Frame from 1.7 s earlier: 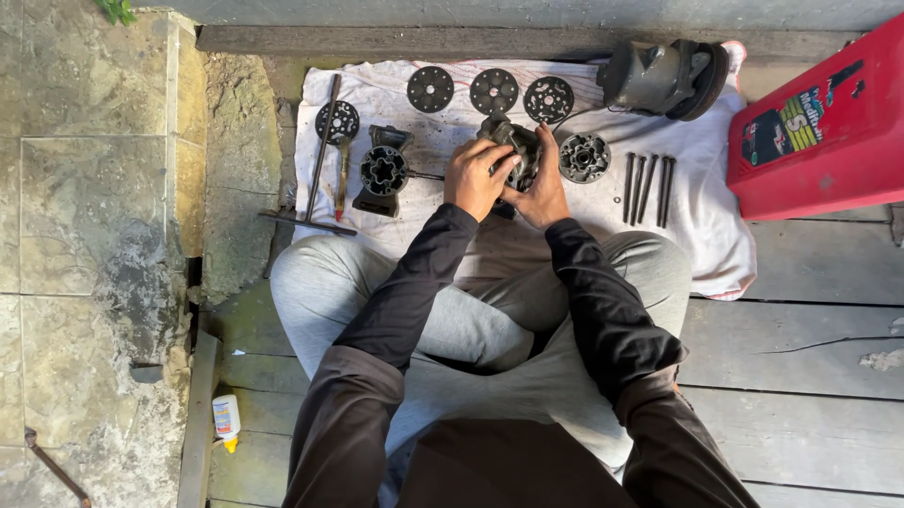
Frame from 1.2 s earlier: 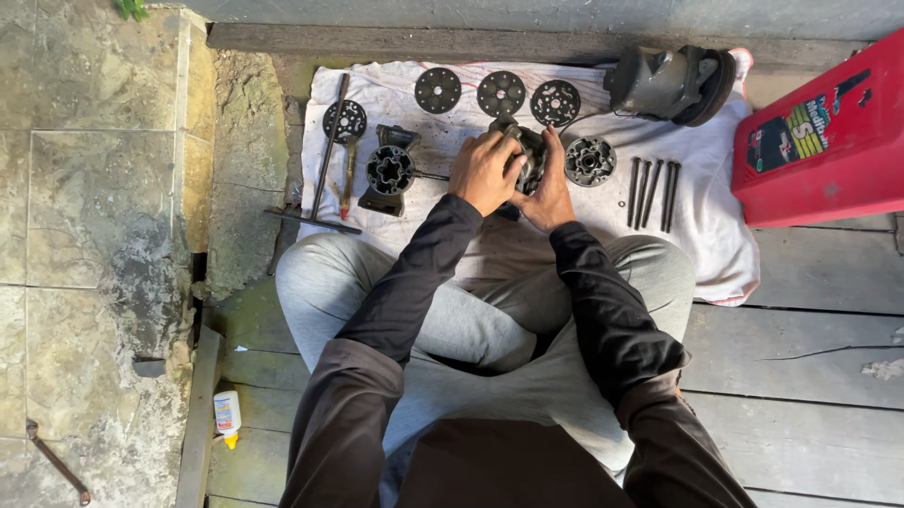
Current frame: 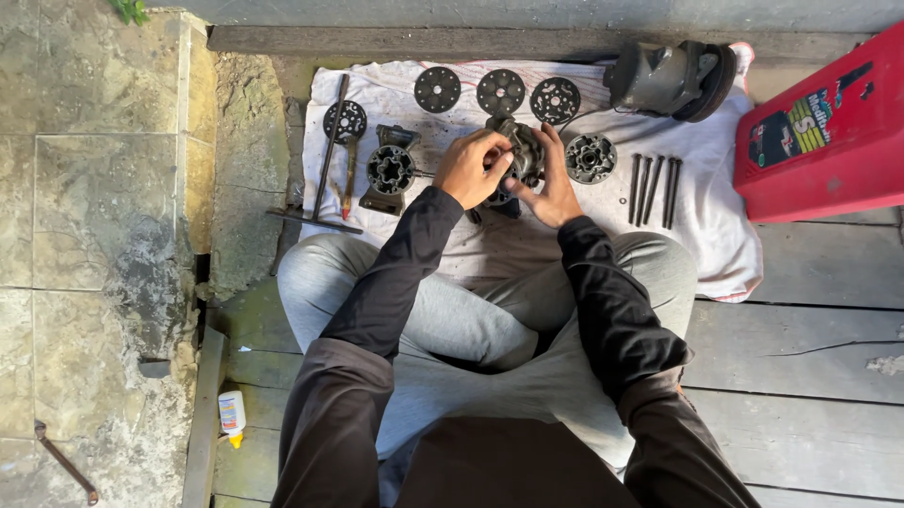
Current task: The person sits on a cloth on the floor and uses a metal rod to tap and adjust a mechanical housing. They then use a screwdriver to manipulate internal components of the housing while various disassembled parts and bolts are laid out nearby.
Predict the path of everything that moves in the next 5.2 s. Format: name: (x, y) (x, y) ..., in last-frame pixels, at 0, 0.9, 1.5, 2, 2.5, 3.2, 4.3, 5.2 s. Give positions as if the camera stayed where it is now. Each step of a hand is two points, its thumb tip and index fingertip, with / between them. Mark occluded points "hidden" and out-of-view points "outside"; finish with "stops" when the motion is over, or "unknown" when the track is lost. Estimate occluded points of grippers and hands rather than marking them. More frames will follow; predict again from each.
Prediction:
Y-shaped socket wrench: (428, 175) (428, 175) (428, 175) (428, 175) (428, 175) (446, 170) (458, 152) (465, 151)
left hand: (509, 154)/(507, 150) (518, 143)/(501, 164) (521, 156)/(509, 153) (522, 157)/(517, 146) (476, 148)/(471, 136) (451, 169)/(446, 170) (462, 157)/(469, 145) (484, 163)/(503, 140)
right hand: (505, 178)/(533, 129) (523, 165)/(526, 140) (516, 170)/(529, 142) (518, 168)/(530, 142) (518, 169)/(529, 141) (509, 170)/(527, 135) stops

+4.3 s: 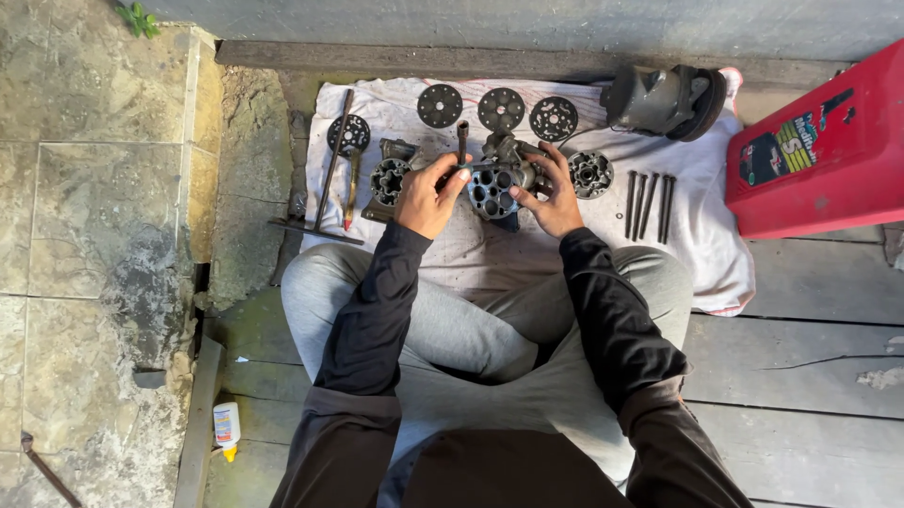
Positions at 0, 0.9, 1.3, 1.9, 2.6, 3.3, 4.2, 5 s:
Y-shaped socket wrench: (460, 167) (432, 165) (437, 170) (396, 179) (410, 175) (399, 171) (422, 164) (422, 163)
left hand: (463, 173)/(470, 162) (484, 179)/(502, 158) (490, 193)/(510, 171) (475, 174)/(490, 144) (491, 190)/(503, 171) (477, 173)/(500, 161) (483, 189)/(495, 171) (479, 188)/(485, 151)

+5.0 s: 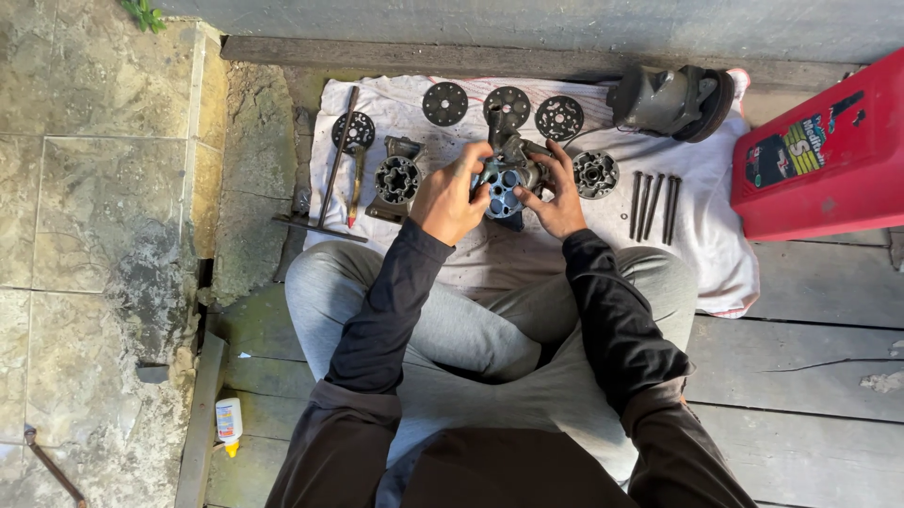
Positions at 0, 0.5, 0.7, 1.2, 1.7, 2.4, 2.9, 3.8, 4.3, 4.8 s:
left hand: (484, 188)/(492, 150) (495, 183)/(500, 151) (493, 182)/(499, 151) (491, 176)/(502, 166) (502, 188)/(502, 172) (483, 176)/(496, 158) (482, 180)/(498, 159) (480, 179)/(492, 144) (483, 177)/(502, 164) (508, 182)/(510, 160)

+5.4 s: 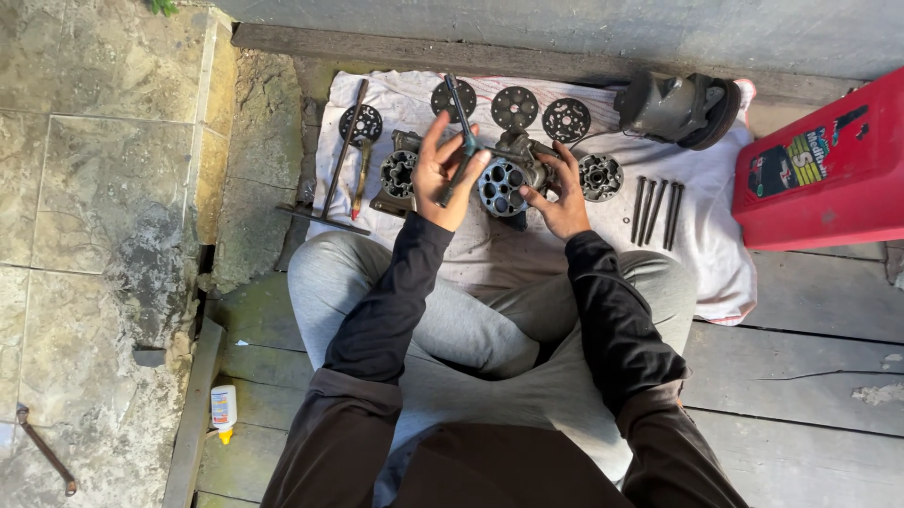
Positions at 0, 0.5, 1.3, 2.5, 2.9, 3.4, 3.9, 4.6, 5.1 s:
Y-shaped socket wrench: (469, 145) (460, 154) (470, 162) (512, 142) (502, 153) (508, 159) (520, 154) (507, 157) (501, 174)
left hand: (490, 157)/(454, 119) (448, 139)/(455, 137) (451, 138)/(460, 131) (522, 160)/(525, 134) (505, 168)/(514, 144) (495, 173)/(532, 156) (501, 173)/(547, 144) (499, 171)/(526, 147) (503, 188)/(517, 178)

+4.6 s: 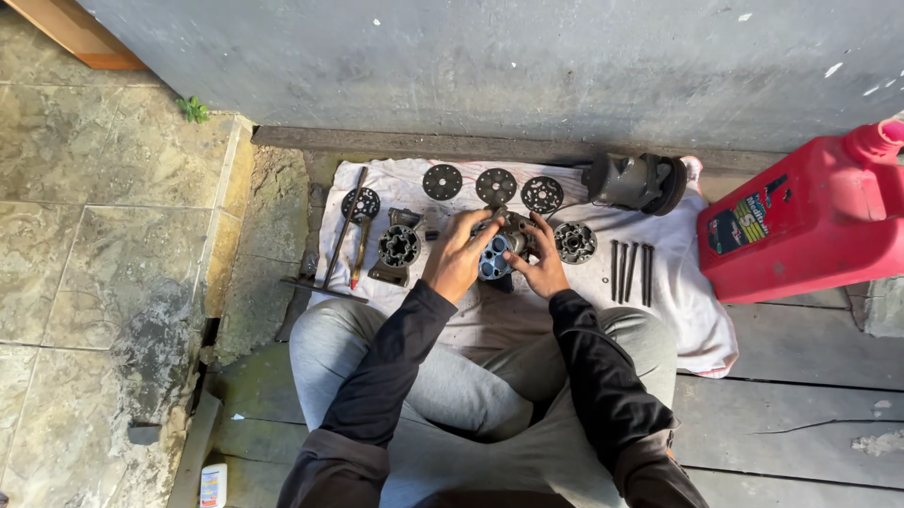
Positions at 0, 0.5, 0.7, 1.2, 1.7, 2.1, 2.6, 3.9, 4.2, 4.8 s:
Y-shaped socket wrench: (489, 226) (483, 240) (482, 240) (481, 237) (479, 238) (479, 236) (478, 234) (472, 233) (475, 238) (480, 239)
left hand: (483, 238)/(504, 217) (485, 251)/(497, 243) (499, 258)/(497, 243) (466, 250)/(490, 229) (470, 249)/(493, 235) (493, 260)/(493, 236) (475, 247)/(479, 212) (471, 242)/(485, 224) (475, 246)/(495, 232) (489, 258)/(494, 241)
right hand: (502, 255)/(518, 225) (503, 257)/(518, 227) (504, 256)/(519, 227) (502, 256)/(518, 228) (503, 256)/(520, 227) (504, 256)/(528, 221) (504, 256)/(546, 221) stops

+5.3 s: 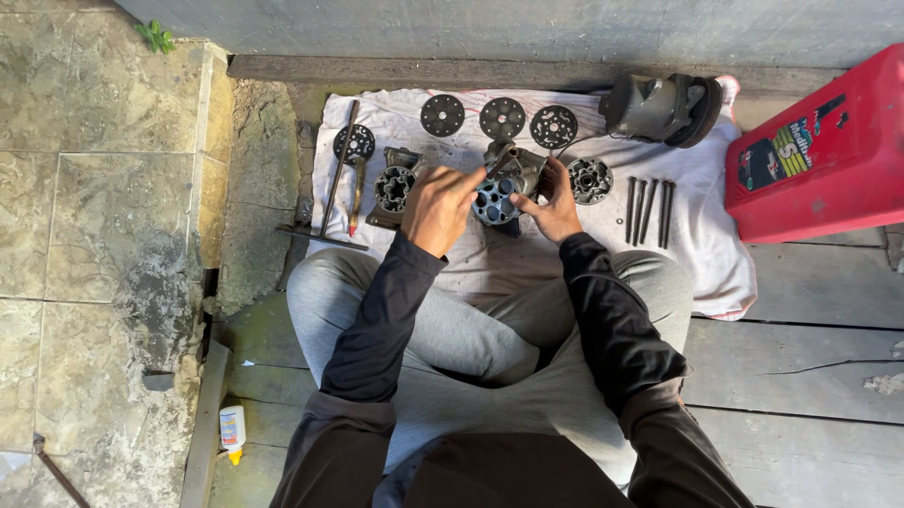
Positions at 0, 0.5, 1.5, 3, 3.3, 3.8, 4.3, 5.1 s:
left hand: (469, 193)/(482, 161) (477, 193)/(495, 171) (472, 187)/(493, 174) (508, 208)/(500, 188) (474, 197)/(495, 173) (473, 189)/(495, 178) (487, 200)/(478, 159) (506, 212)/(497, 193)

